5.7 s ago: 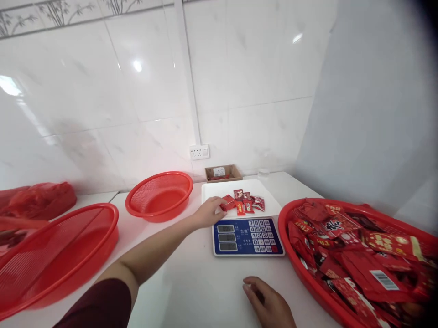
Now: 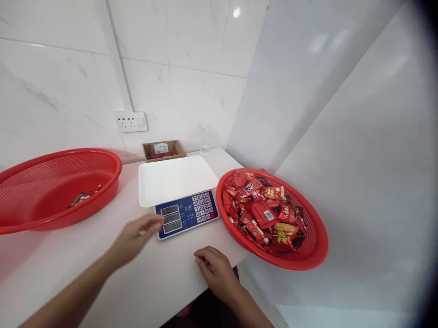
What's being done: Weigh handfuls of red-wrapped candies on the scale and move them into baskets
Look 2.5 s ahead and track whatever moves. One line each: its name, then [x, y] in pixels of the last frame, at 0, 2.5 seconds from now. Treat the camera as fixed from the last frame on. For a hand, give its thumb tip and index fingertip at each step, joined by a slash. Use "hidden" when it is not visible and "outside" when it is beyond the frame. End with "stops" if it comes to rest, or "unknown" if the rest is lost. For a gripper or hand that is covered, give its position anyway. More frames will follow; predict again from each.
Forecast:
left hand: [161, 225]/[163, 220] [194, 246]/[201, 246]
right hand: [200, 259]/[194, 259] [195, 160]/[199, 162]

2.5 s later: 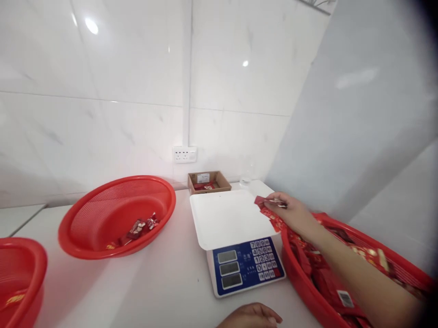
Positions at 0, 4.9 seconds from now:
second handful of red-wrapped candies: [270, 209] [237, 222]

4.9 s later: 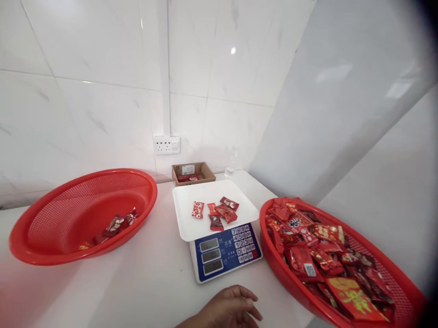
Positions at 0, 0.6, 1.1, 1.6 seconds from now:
left hand: [254, 305]/[254, 299] [254, 308]/[256, 300] outside [220, 230]/[209, 207]

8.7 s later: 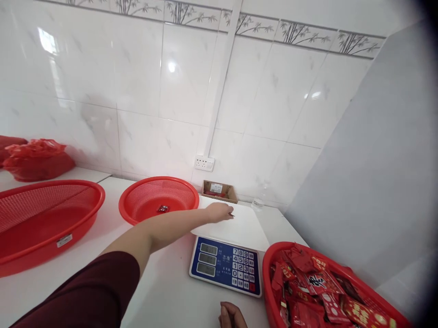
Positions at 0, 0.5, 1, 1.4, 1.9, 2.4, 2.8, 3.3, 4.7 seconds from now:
second handful of red-wrapped candies: [231, 213] [211, 214] [190, 215] [173, 216] stops

